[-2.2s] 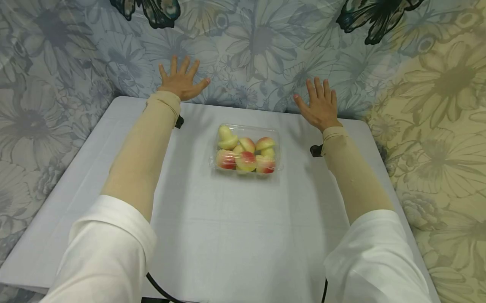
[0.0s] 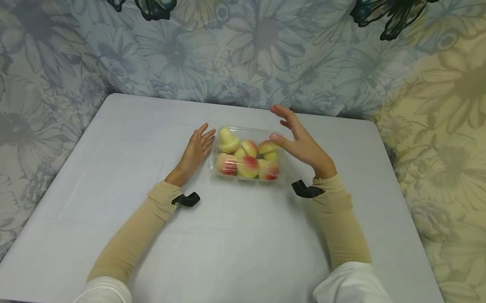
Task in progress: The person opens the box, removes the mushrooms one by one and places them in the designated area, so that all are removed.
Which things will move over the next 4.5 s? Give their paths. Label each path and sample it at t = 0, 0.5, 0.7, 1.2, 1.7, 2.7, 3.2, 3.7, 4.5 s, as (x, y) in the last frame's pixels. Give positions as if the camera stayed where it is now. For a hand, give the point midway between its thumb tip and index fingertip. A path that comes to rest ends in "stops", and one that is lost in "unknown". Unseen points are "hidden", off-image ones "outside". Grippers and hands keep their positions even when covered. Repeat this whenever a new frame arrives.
clear plastic box lid: (248, 151) (248, 151) (248, 151) (248, 151) (248, 149) (254, 116) (255, 104) (255, 101) (253, 116)
right hand: (278, 121) (264, 142) (261, 147) (261, 159) (267, 160) (295, 115) (308, 102) (307, 106) (303, 112)

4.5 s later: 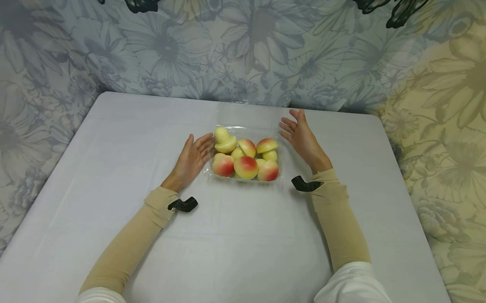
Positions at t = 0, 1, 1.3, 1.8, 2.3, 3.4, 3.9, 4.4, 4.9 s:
right hand: (303, 108) (307, 102) (288, 113) (264, 139) (255, 149) (248, 164) (246, 168) stops

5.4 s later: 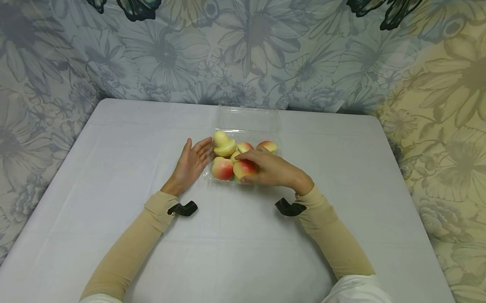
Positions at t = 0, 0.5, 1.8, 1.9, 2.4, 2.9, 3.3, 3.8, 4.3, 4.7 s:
yellow mushroom with red cap: (245, 171) (247, 166) (251, 154) (252, 154) (255, 151) (260, 145) (267, 140) (276, 134) (285, 131) (292, 130)
right hand: (245, 171) (247, 166) (255, 153) (255, 152) (258, 146) (266, 140) (271, 134) (283, 126) (291, 120) (297, 115)

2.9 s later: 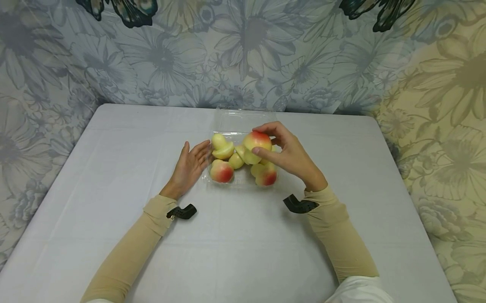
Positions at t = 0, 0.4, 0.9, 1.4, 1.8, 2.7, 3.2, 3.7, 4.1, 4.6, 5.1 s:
yellow mushroom with red cap: (257, 146) (263, 141) (272, 136) (281, 132) (288, 131) (297, 130) (298, 131) (297, 133) (296, 139) (294, 142) (293, 146)
right hand: (263, 141) (268, 135) (279, 128) (287, 122) (293, 117) (303, 113) (304, 114) (302, 117) (302, 123) (299, 128) (297, 132)

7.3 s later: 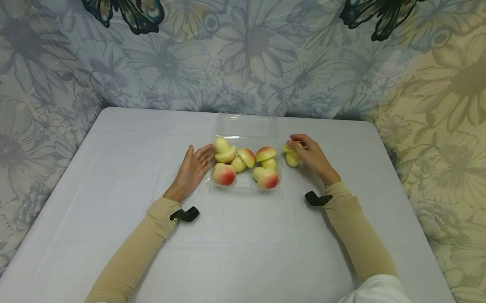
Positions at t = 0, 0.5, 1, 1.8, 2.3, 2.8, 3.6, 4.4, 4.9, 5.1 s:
right hand: (297, 139) (299, 129) (289, 122) (267, 122) (258, 129) (252, 137) (245, 147) (243, 154) (243, 159) (243, 160)

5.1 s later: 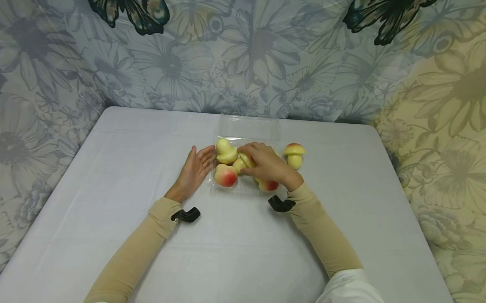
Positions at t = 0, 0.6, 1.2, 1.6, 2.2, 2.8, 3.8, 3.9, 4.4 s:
yellow mushroom with red cap: (245, 162) (244, 162) (246, 159) (248, 158) (249, 155) (251, 155) (261, 151) (261, 151) (267, 148)
right hand: (245, 161) (250, 160) (250, 156) (249, 154) (251, 150) (252, 149) (262, 144) (262, 144) (269, 142)

